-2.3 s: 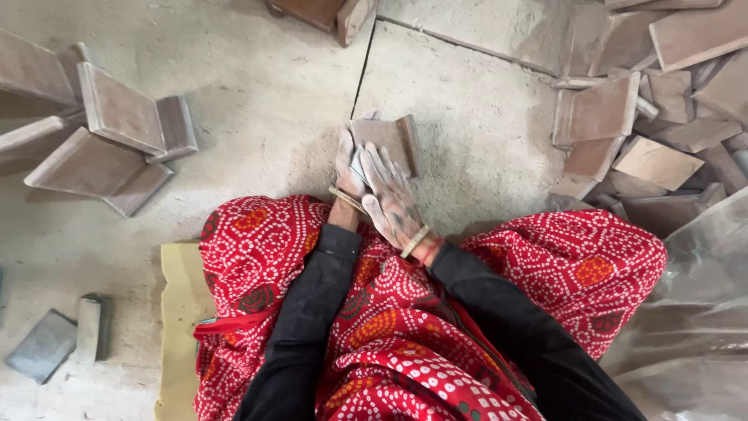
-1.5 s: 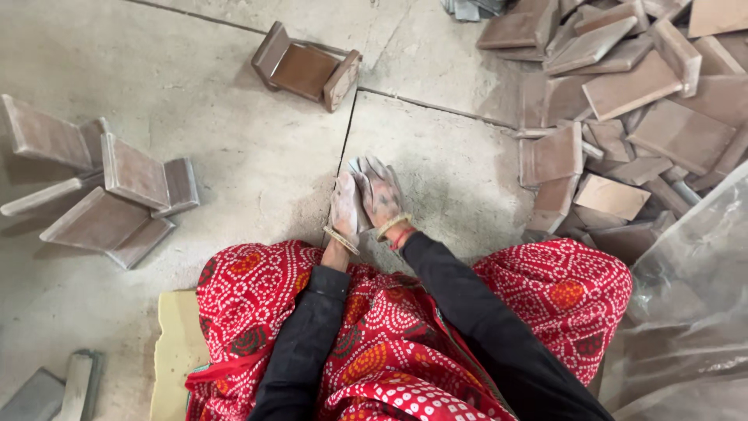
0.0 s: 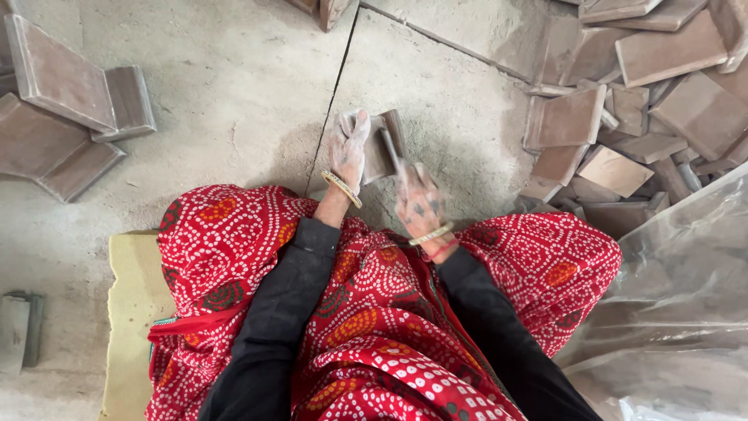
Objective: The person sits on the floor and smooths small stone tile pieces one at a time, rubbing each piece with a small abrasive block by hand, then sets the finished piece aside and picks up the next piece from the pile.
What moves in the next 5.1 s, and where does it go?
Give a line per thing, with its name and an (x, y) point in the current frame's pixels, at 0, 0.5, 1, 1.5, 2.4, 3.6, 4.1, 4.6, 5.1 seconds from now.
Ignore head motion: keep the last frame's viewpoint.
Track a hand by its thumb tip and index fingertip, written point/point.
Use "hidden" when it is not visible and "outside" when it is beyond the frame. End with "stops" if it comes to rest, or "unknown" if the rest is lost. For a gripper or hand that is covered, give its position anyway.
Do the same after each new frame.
brown T-shaped tile piece: (376, 147) (374, 151) (371, 149) (377, 144) (362, 154) (369, 161) (372, 162) (374, 156) (382, 154)
small white-grey abrasive pad: (392, 152) (377, 127) (374, 107) (387, 134) (389, 145) (392, 136) (399, 153) (402, 187) (408, 163)
left hand: (362, 114)/(364, 116) (363, 121)/(364, 124) (362, 116)/(365, 115) (370, 115)/(370, 103) (361, 128)/(337, 121) (373, 139)/(346, 126) (376, 139)/(349, 126) (371, 131)/(350, 118) (372, 133)/(360, 118)
right hand: (408, 188)/(403, 169) (393, 157)/(387, 138) (383, 136)/(377, 123) (391, 171)/(389, 149) (397, 155)/(403, 138) (403, 153)/(396, 119) (407, 161)/(403, 128) (408, 189)/(410, 173) (418, 179)/(409, 157)

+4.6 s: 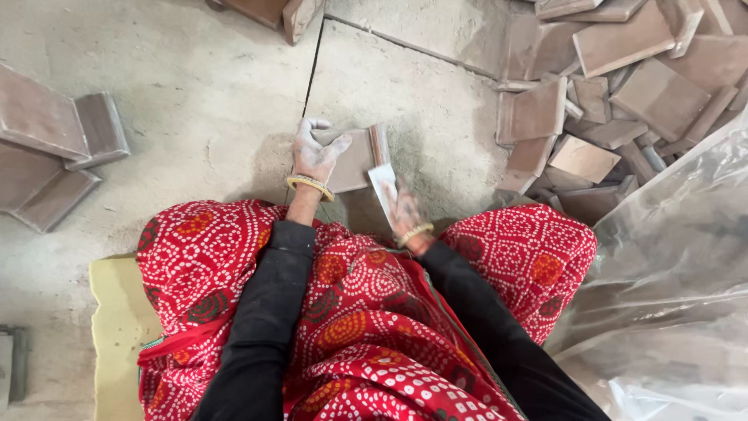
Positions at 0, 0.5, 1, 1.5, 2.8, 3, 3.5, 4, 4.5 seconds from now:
brown T-shaped tile piece: (353, 161) (358, 158) (355, 163) (363, 162) (341, 166) (344, 170) (341, 162) (345, 163) (338, 156)
small white-grey abrasive pad: (385, 189) (387, 165) (378, 172) (384, 163) (380, 179) (369, 160) (378, 195) (362, 132) (375, 187)
left hand: (347, 137)/(325, 126) (348, 139)/(334, 125) (342, 143)/(332, 127) (363, 149)/(355, 131) (334, 142)/(307, 130) (342, 147)/(311, 137) (335, 139)/(305, 128) (343, 145)/(314, 128) (333, 135)/(302, 119)
right hand: (391, 191)/(391, 176) (399, 180)/(388, 160) (384, 191)/(382, 162) (382, 174)/(389, 149) (392, 184)/(387, 168) (385, 168)/(371, 143) (385, 201)/(379, 182) (372, 141)/(366, 109) (385, 193)/(383, 172)

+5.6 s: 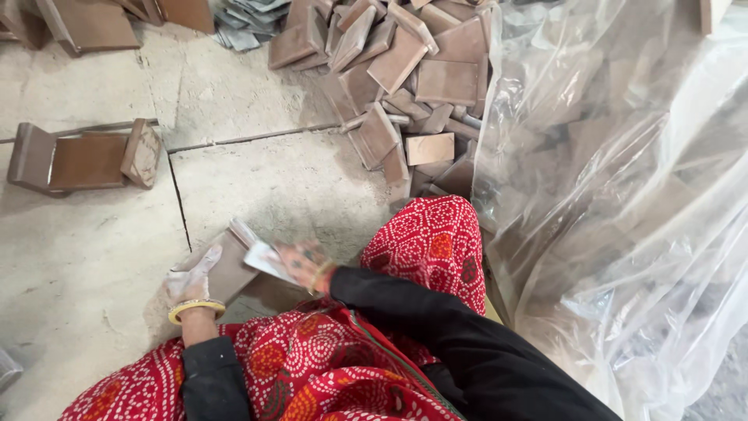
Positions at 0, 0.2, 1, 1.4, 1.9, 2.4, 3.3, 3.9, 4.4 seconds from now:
brown T-shaped tile piece: (224, 264) (226, 243) (250, 265) (264, 261) (263, 253) (262, 241) (262, 245) (269, 240) (269, 238)
small white-grey abrasive pad: (269, 261) (296, 267) (268, 254) (268, 242) (260, 229) (249, 215) (334, 243) (288, 225) (295, 224)
left hand: (219, 245)/(192, 257) (231, 251)/(211, 247) (263, 282)/(244, 278) (268, 283)/(261, 276) (272, 276)/(265, 268) (272, 265)/(262, 254) (270, 270)/(262, 260) (284, 266)/(275, 256) (283, 264)/(275, 256)
right hand: (280, 264)/(263, 251) (297, 263)/(297, 250) (265, 250)/(272, 240) (279, 240)/(264, 227) (277, 232)/(261, 220) (260, 214)/(248, 199) (336, 238)/(329, 227) (301, 223)/(278, 219) (313, 227)/(284, 220)

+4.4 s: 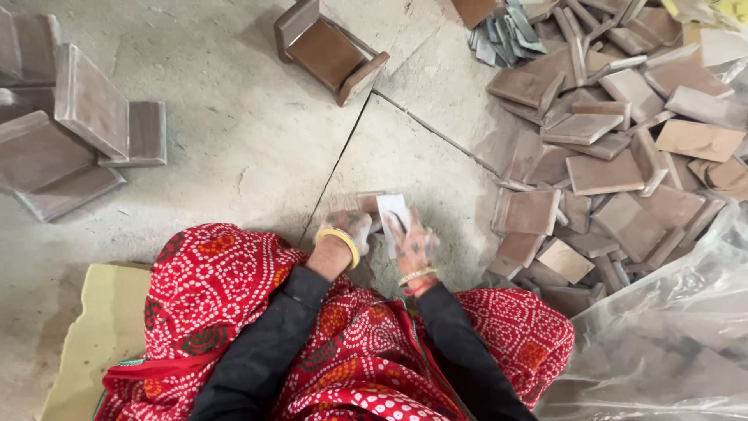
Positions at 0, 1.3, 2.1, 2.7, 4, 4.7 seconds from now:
brown T-shaped tile piece: (368, 213) (372, 213) (372, 206) (388, 218) (388, 217) (383, 212)
small white-grey abrasive pad: (393, 219) (417, 238) (421, 255) (409, 235) (405, 195) (401, 225)
left hand: (362, 241)/(359, 229) (362, 236)/(360, 223) (356, 232)/(354, 212) (388, 232)/(382, 216) (392, 226)/(376, 215) (389, 224)/(379, 213)
right hand: (403, 232)/(389, 208) (419, 241)/(415, 226) (422, 249)/(427, 251) (404, 230)/(426, 227) (404, 192)/(407, 183) (400, 223)/(409, 207)

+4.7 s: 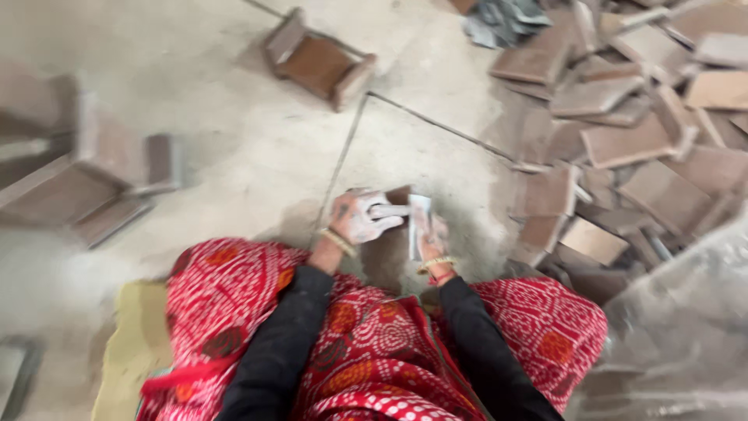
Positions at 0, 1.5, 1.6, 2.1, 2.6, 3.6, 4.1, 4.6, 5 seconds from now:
brown T-shaped tile piece: (392, 210) (389, 215) (387, 211) (363, 205) (349, 209) (354, 222) (359, 225) (359, 215) (354, 208)
small white-grey abrasive pad: (418, 222) (395, 239) (375, 268) (406, 253) (395, 239) (385, 190) (392, 217) (393, 256) (396, 234)
left hand: (399, 221)/(387, 212) (390, 223)/(377, 210) (384, 221)/(375, 209) (338, 226)/(358, 215) (347, 190)/(318, 179) (356, 206)/(325, 199) (361, 205)/(328, 200) (354, 202)/(328, 199) (351, 192)/(326, 190)
right hand: (417, 220)/(424, 203) (390, 238)/(396, 223) (375, 252)/(382, 237) (396, 238)/(411, 233) (397, 226)/(404, 226) (390, 189)/(396, 177) (402, 216)/(404, 197) (402, 251)/(408, 236) (405, 232)/(403, 213)

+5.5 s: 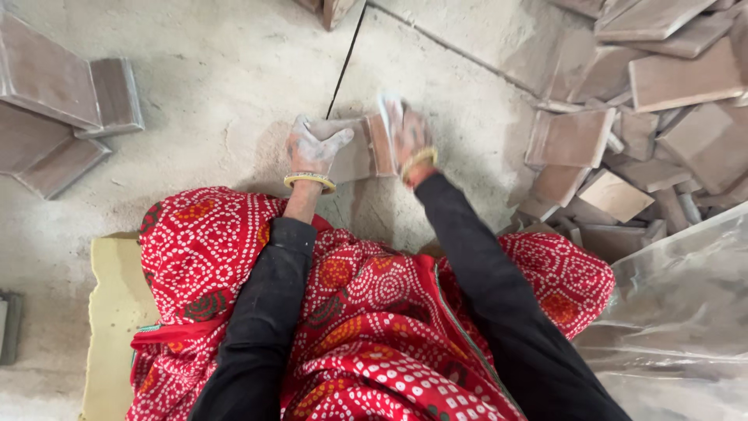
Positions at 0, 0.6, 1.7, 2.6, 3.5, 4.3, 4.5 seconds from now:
brown T-shaped tile piece: (354, 149) (383, 143) (386, 144) (382, 143) (339, 144) (348, 145) (348, 138)
small white-grey abrasive pad: (389, 123) (404, 183) hidden hidden (389, 185) (382, 153) (389, 206)
left hand: (350, 133)/(319, 130) (392, 126)/(379, 109) (405, 137)/(387, 118) (394, 141)/(378, 117) (325, 125)/(310, 109) (337, 118)/(313, 111) (339, 107)/(318, 99)
right hand: (392, 129)/(392, 101) (397, 181)/(417, 169) (396, 155)/(411, 126) (391, 146)/(413, 117) (395, 154)/(411, 131) (376, 144)/(400, 113) (378, 193)/(403, 158)

